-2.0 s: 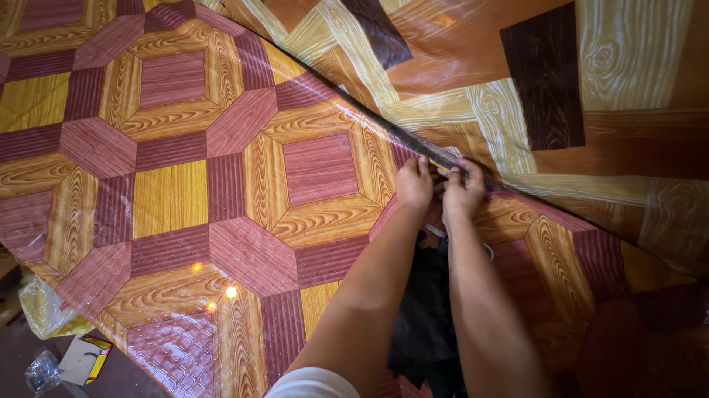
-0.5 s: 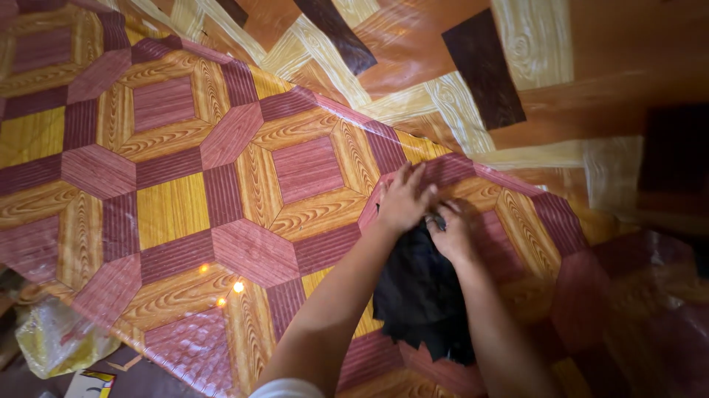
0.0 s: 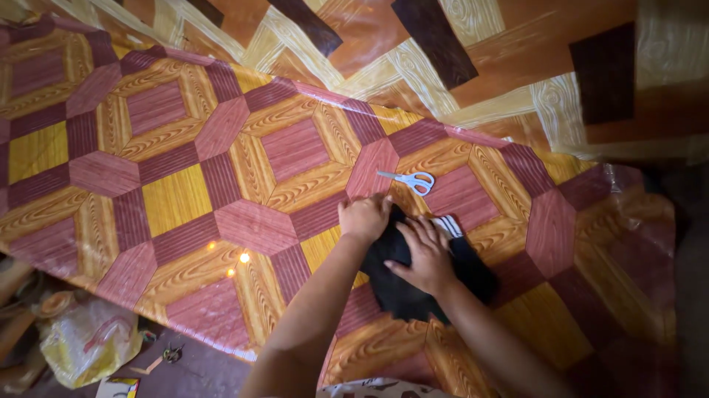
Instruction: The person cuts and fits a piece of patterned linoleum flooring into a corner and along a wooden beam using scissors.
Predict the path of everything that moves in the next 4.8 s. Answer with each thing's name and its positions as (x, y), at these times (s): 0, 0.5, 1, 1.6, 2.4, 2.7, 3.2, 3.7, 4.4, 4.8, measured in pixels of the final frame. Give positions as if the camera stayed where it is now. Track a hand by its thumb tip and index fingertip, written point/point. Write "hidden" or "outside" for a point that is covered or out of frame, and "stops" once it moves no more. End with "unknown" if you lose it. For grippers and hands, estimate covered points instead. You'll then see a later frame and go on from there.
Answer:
scissors with pale blue handles: (408, 180) (411, 180) (336, 157) (350, 153) (385, 231) (396, 288) (408, 332) (410, 331) (395, 320) (365, 294)
black cloth with white stripes: (423, 269) (486, 250) (408, 180) (432, 168) (581, 300) (560, 358) (541, 393) (539, 391) (475, 389) (414, 355)
left hand: (389, 200)/(382, 201) (428, 207)/(423, 180) (361, 170)/(341, 152) (376, 180)/(348, 157) (405, 269)/(381, 233) (414, 340)/(393, 293) (428, 391)/(407, 335) (428, 392)/(407, 336) (398, 368)/(388, 326) (358, 346)/(357, 312)
right hand: (388, 261)/(400, 222) (466, 234)/(484, 205) (379, 173)/(376, 148) (400, 156)/(424, 125) (551, 272)/(596, 258) (530, 330)/(574, 316) (504, 365)/(538, 344) (502, 364)/(537, 342) (439, 363)/(473, 337) (382, 340)/(405, 300)

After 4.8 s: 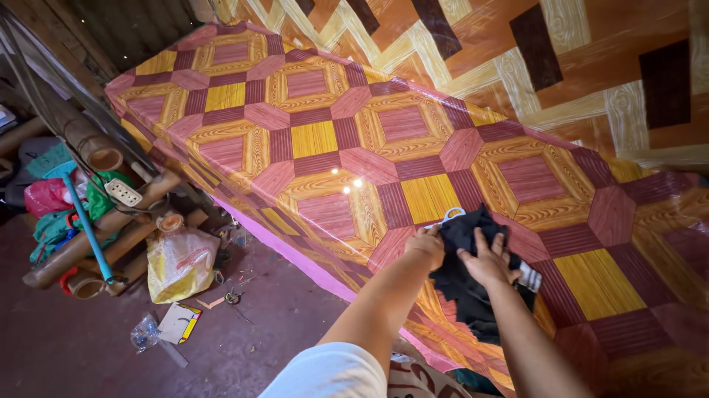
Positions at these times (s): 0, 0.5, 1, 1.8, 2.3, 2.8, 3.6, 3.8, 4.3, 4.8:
scissors with pale blue handles: (448, 219) (439, 212) (451, 202) (507, 185) (618, 223) (623, 253) (622, 220) (605, 183) (591, 145) (600, 163)
left hand: (437, 254)/(438, 233) (429, 232)/(428, 223) (435, 222)/(431, 206) (489, 195)/(485, 190) (578, 231)/(576, 226) (581, 242)/(590, 233) (604, 231)/(612, 215) (589, 222)/(597, 208) (633, 207)/(642, 196) (664, 210)/(681, 195)
right hand: (459, 252)/(481, 228) (455, 260)/(473, 227) (467, 247)/(483, 222) (523, 221)/(527, 216) (613, 238)/(631, 236) (611, 266)/(592, 262) (590, 266)/(624, 264) (589, 250)/(616, 250) (586, 245)/(612, 242) (585, 256)/(611, 253)

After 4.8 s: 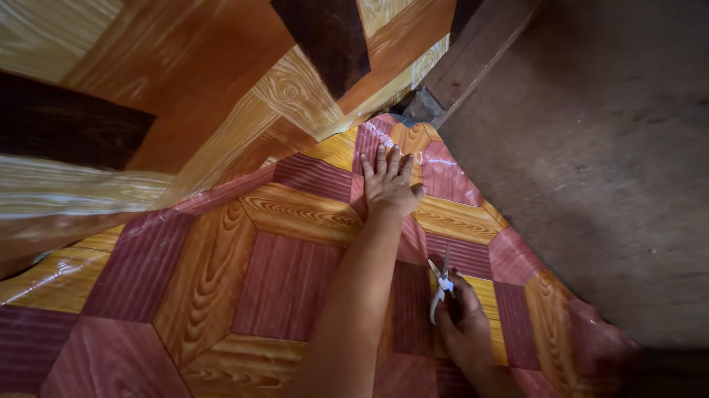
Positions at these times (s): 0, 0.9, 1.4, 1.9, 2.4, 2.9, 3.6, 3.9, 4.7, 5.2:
scissors with pale blue handles: (443, 285) (443, 237) (452, 231) stops
red and yellow patterned linoleum sheet: (321, 282) (321, 282) (321, 261) (320, 267) (314, 263) (310, 264) (310, 263) (314, 271) (320, 255) (325, 255)
left hand: (422, 186)/(409, 153) (419, 182)/(409, 157) (401, 166)/(396, 148) (393, 160)/(371, 131) (390, 156)/(365, 122) (392, 167)/(383, 125) (393, 166)/(382, 123) (394, 151)/(374, 117) (406, 174)/(410, 154) (419, 150)/(395, 148)
right hand: (439, 307)/(447, 278) (471, 247)/(472, 240) (437, 160)/(441, 147) (426, 187)/(423, 178) (427, 188)/(427, 183) (424, 190)/(425, 187) (427, 189)/(426, 173) (419, 186)/(427, 176) (432, 154)/(442, 139) (433, 172)/(433, 169)

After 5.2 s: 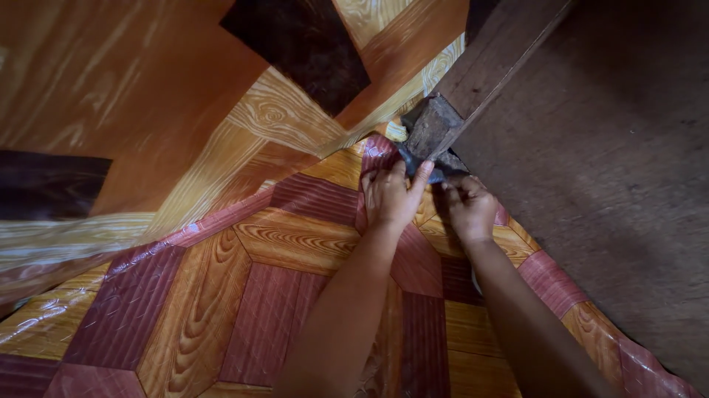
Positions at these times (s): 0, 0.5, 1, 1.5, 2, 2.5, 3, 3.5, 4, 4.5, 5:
scissors with pale blue handles: (476, 281) (476, 281) (476, 281) (473, 275) (455, 277) (439, 251) (426, 229) (420, 225) (417, 223) stops
red and yellow patterned linoleum sheet: (321, 287) (317, 294) (311, 295) (311, 301) (306, 299) stops
left hand: (429, 165)/(403, 161) (416, 180)/(392, 159) (412, 188)/(392, 164) (416, 188)/(393, 164) (407, 186)/(395, 162) stops
right hand: (447, 186)/(448, 183) (437, 201)/(440, 194) (449, 212)/(449, 206) (478, 280)/(485, 266) (476, 289)/(475, 263) (458, 253)/(448, 256) (446, 235)/(436, 232) (442, 228)/(434, 231) stops

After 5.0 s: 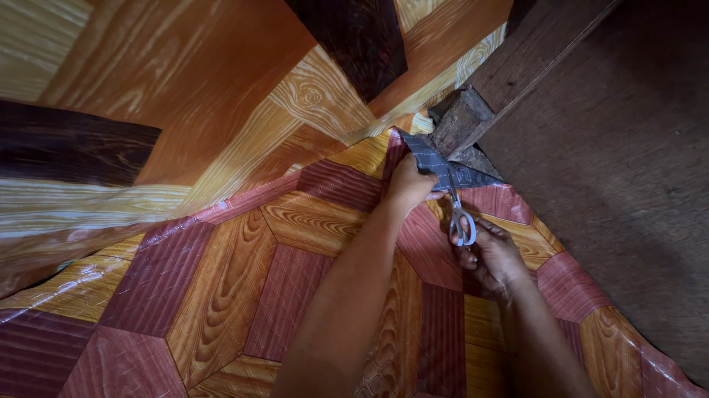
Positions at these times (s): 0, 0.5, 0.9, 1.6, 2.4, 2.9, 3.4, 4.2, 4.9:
scissors with pale blue handles: (458, 211) (459, 214) (459, 206) (456, 198) (459, 191) (459, 186) (461, 183) (476, 234) (472, 246)
left hand: (436, 178)/(433, 165) (435, 181)/(432, 166) (435, 181)/(433, 165) (437, 180)/(434, 165) (438, 180)/(437, 165) (438, 181)/(437, 165) (438, 182)/(439, 167) (438, 142)/(444, 145) (428, 137)/(438, 123)
right hand: (465, 219)/(458, 226) (464, 221)/(457, 225) (467, 213)/(461, 219) (465, 206)/(456, 210) (466, 191)/(458, 205) (467, 186)/(460, 204) (464, 181)/(459, 201) (484, 248)/(481, 237) (454, 176)/(483, 143)

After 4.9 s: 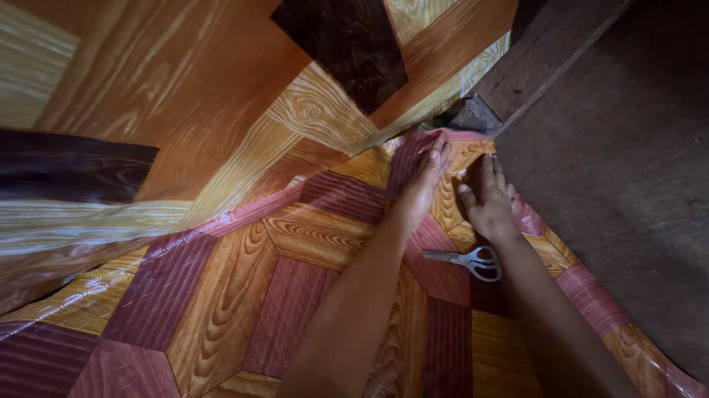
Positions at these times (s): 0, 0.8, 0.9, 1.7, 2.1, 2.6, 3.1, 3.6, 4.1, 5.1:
scissors with pale blue handles: (465, 260) (465, 260) (465, 260) (465, 260) (465, 260) (465, 260) (485, 297) (487, 297) (500, 269) (490, 247)
left hand: (429, 148)/(442, 133) (429, 149)/(437, 135) (427, 149)/(436, 135) (434, 149)/(437, 141) (434, 152)/(434, 162) (449, 196)/(446, 186) (448, 200)/(444, 188) (451, 200)/(449, 189) stops
right hand: (459, 187)/(489, 152) (470, 183)/(503, 154) (472, 188)/(503, 158) (476, 188)/(500, 153) (475, 191)/(478, 189) (472, 211)/(476, 206) (494, 303)/(494, 277) (488, 313)/(500, 287) (499, 293)/(500, 268) (488, 248)/(477, 257)

